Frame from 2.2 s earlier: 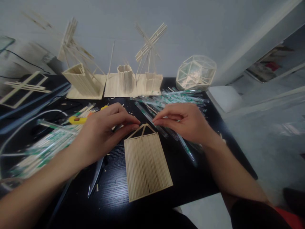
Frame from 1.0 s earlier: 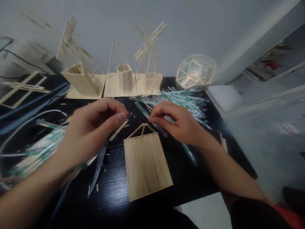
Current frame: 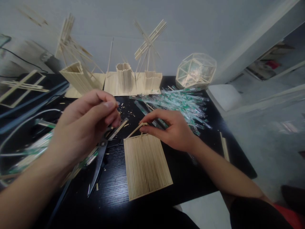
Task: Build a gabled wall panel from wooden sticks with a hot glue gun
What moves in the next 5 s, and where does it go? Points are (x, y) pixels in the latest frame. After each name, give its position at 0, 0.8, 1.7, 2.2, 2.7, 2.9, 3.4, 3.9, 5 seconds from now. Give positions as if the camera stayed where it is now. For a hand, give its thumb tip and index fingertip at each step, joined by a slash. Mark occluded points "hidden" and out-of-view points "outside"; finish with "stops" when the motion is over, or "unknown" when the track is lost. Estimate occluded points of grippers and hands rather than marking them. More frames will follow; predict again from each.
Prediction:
left hand: (116, 105)/(114, 109) (137, 137)/(137, 136) (139, 137)/(140, 137) (137, 138)/(137, 138) (137, 137)/(138, 138) (138, 137)/(138, 139) (138, 136)/(138, 138) (138, 137)/(137, 138) (143, 137)/(141, 138)
right hand: (140, 131)/(141, 127) (142, 132)/(144, 129) (142, 129)/(142, 126) (142, 131)/(143, 126) (142, 130)/(144, 127) (142, 130)/(144, 128) (142, 130)/(143, 128) (141, 130)/(143, 128) (157, 107)/(159, 109)

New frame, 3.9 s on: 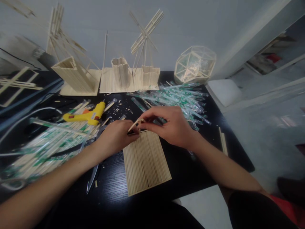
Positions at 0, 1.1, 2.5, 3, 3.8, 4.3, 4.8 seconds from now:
left hand: (136, 134)/(135, 135) (140, 134)/(139, 135) (133, 127)/(133, 124) (134, 127)/(134, 126) stops
right hand: (138, 127)/(140, 124) (153, 102)/(155, 105) (138, 125)/(143, 114) (138, 125)/(143, 116) stops

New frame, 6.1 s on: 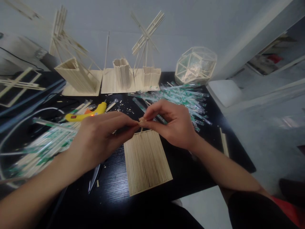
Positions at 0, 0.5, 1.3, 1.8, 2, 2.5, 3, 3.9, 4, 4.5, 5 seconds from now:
left hand: (136, 127)/(136, 127) (136, 127)/(137, 127) (136, 127)/(137, 126) (137, 126)/(136, 126) (136, 127)/(137, 126) (136, 126)/(136, 126) (136, 126)/(136, 126) (137, 126)/(137, 126) (139, 129)/(136, 130) (140, 132)/(133, 137) (140, 132)/(134, 137)
right hand: (140, 124)/(146, 120) (141, 124)/(145, 118) (142, 123)/(140, 114) (142, 123)/(139, 114) (141, 124)/(138, 115) (142, 125)/(137, 114) (140, 123)/(140, 123) stops

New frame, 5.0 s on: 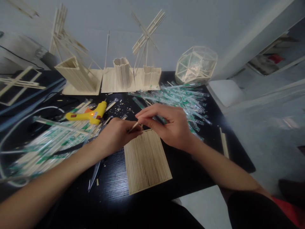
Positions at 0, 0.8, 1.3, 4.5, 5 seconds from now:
yellow hot glue gun: (90, 114) (90, 114) (94, 115) hidden (121, 151)
left hand: (140, 131)/(134, 136) (140, 131)/(135, 136) (86, 115)/(93, 107) unknown
right hand: (141, 121)/(139, 123) (137, 133)/(134, 108) (151, 115)/(149, 105) (141, 137)/(142, 130) (141, 134)/(142, 128)

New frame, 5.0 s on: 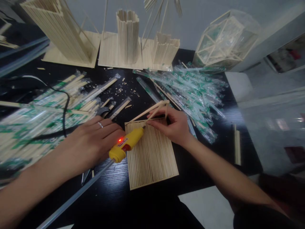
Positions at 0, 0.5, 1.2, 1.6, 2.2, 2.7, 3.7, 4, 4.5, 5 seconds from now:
yellow hot glue gun: (124, 144) (121, 143) (131, 142) (132, 142) (131, 145) (118, 149) hidden hidden hidden hidden
left hand: (118, 138)/(123, 142) (117, 136)/(120, 141) (116, 135)/(118, 143) (120, 135)/(123, 138) (120, 137)/(122, 138) (117, 138)/(120, 139) (82, 126)/(83, 115) (74, 98)/(83, 101) (89, 99)/(85, 117) (87, 96)/(86, 116)

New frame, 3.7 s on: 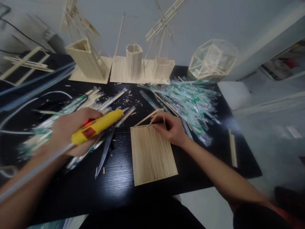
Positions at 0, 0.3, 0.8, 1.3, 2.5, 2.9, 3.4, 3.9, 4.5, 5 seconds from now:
yellow hot glue gun: (95, 127) (79, 103) (82, 114) (69, 108) (34, 88) (52, 98) (56, 97) (26, 99) stops
pair of wooden chopsticks in a clear wrapper: hidden hidden hidden hidden hidden hidden hidden hidden (132, 141) (134, 134)
left hand: (99, 129)/(100, 120) (95, 107)/(98, 110) (105, 108)/(99, 122) (105, 106)/(101, 121) (80, 96)/(79, 110) (81, 99)/(74, 111) (76, 99)/(72, 105) (86, 113)/(87, 114) unknown
right hand: (154, 126)/(153, 121) (155, 126)/(153, 120) (152, 126)/(152, 118) (150, 126)/(152, 120) (160, 123)/(161, 115) (162, 124)/(166, 119) (162, 122)/(165, 118) (163, 124)/(165, 116) (124, 167)/(120, 151) (130, 151)/(135, 153)

